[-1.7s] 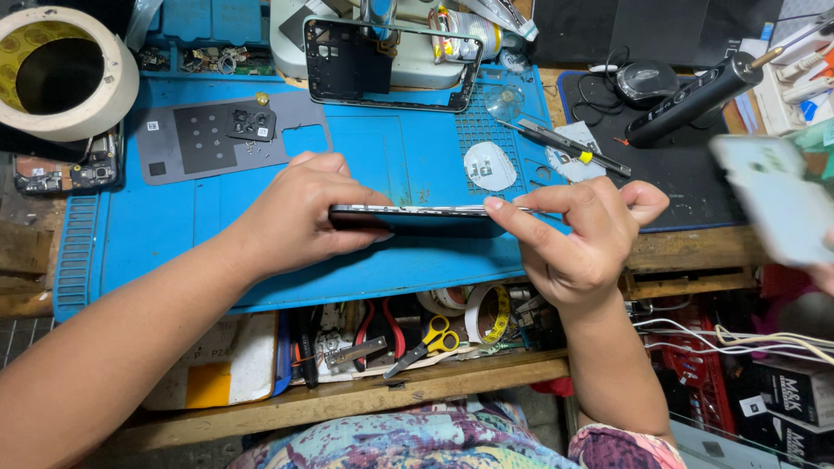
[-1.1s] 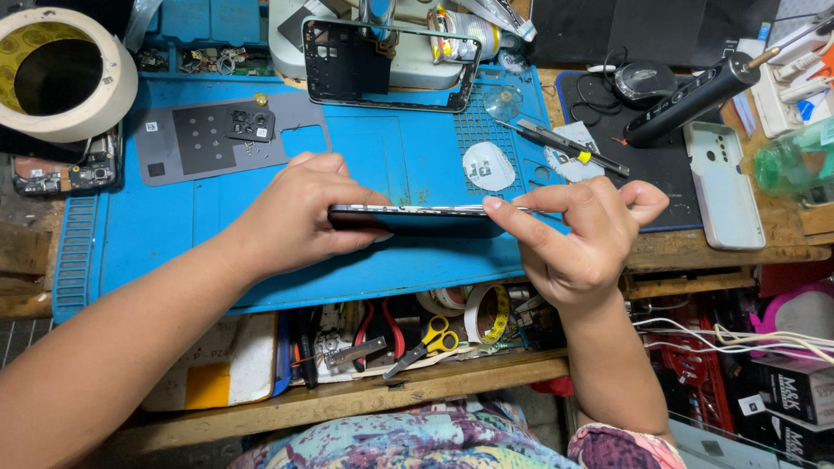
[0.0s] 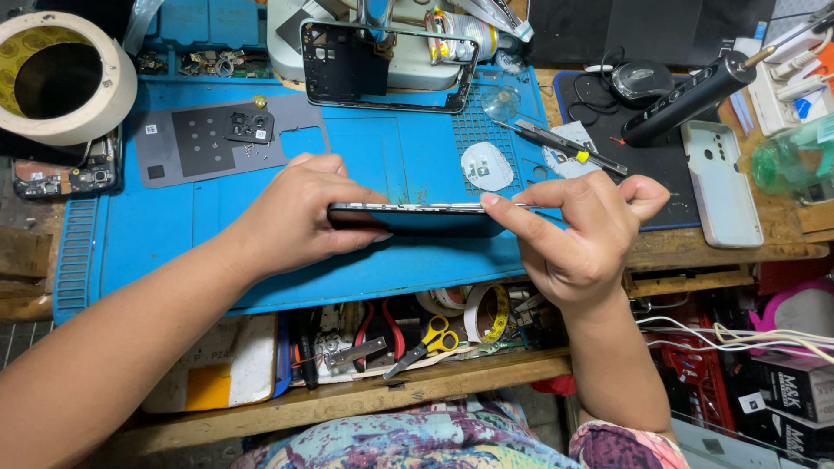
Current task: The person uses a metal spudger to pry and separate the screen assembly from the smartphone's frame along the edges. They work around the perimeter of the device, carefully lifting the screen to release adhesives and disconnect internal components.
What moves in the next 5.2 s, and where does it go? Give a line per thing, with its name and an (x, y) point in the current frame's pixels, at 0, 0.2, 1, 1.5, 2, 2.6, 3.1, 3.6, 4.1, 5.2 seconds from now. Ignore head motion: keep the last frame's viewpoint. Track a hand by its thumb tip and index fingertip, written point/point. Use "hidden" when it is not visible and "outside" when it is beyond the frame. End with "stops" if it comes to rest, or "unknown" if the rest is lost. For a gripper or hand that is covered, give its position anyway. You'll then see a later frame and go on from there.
metal tweezers (prying tool): (485, 205) (486, 205) (487, 205) (487, 205) (488, 205) (583, 189) stops
white charging cable: hidden hidden hidden hidden hidden (566, 265) (566, 265) (518, 223) stops
right hand: (518, 206)/(487, 196) (519, 205)/(489, 196) (522, 205)/(490, 196) (519, 205)/(490, 198) (517, 203)/(491, 195) (594, 199)/(595, 177) (536, 236)/(541, 219) (531, 232)/(534, 221) stops

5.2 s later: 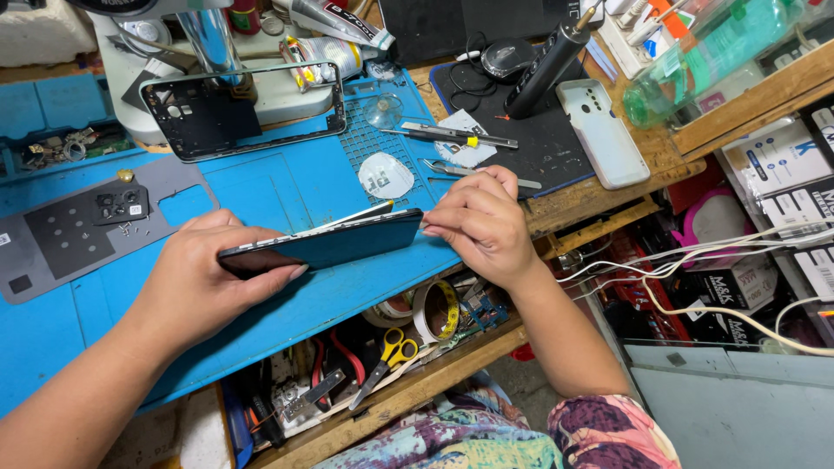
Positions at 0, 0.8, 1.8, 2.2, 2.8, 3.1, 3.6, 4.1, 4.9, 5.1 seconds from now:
metal tweezers (prying tool): (472, 173) (472, 173) (472, 173) (472, 173) (472, 173) (472, 173) (472, 173) (472, 173) (393, 183) (372, 201)
white charging cable: (425, 224) (449, 220) (423, 217) (423, 217) hidden hidden hidden (479, 253) (479, 253) hidden
left hand: (293, 276)/(285, 247) (289, 281)/(279, 251) (290, 275)/(279, 217) (289, 280)/(282, 230) (293, 285)/(291, 246) (291, 291)/(298, 253) (292, 289)/(298, 249) stops
right hand: (426, 232)/(430, 221) (427, 242)/(432, 206) (425, 222)/(426, 212) (425, 222)/(425, 211) (389, 256)/(373, 202) (391, 249)/(385, 231) (347, 256)/(335, 236) (466, 135)/(459, 119) (422, 188)/(391, 174) (401, 205)/(364, 191)

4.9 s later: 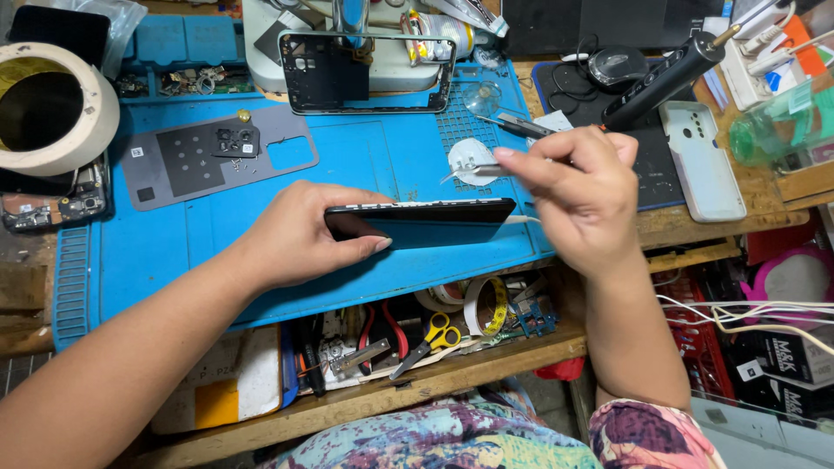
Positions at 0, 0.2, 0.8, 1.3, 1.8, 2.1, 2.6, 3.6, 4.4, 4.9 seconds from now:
metal tweezers (prying tool): (498, 168) (472, 180) (468, 193) (466, 195) (465, 194) (463, 193) (461, 191) (454, 194) stops
right hand: (526, 178)/(503, 157) (502, 191)/(475, 170) (504, 204)/(472, 189) (500, 205)/(467, 190) (498, 203)/(468, 189) (497, 202)/(464, 187) (491, 192)/(458, 181) (481, 187)/(451, 180) stops

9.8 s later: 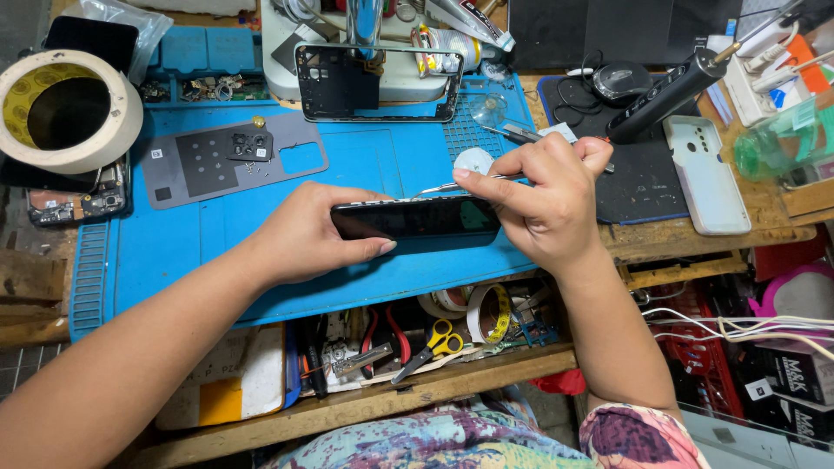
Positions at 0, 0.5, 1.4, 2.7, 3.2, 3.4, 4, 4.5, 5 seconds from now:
black smartphone screen assembly: (416, 218) (414, 219) (413, 217) (414, 218) (414, 218) (414, 218) (414, 218) (418, 232) (416, 235)
metal tweezers (prying tool): (463, 184) (461, 185) (460, 183) (460, 185) (460, 185) (460, 186) (459, 186) (479, 189) (470, 211)
right hand: (493, 187)/(459, 177) (492, 187)/(457, 177) (484, 186)/(455, 177) (493, 188)/(455, 175) (490, 189)/(455, 176) (492, 188)/(454, 177) (491, 188)/(454, 177) (491, 188)/(483, 174) (504, 226)/(468, 201)

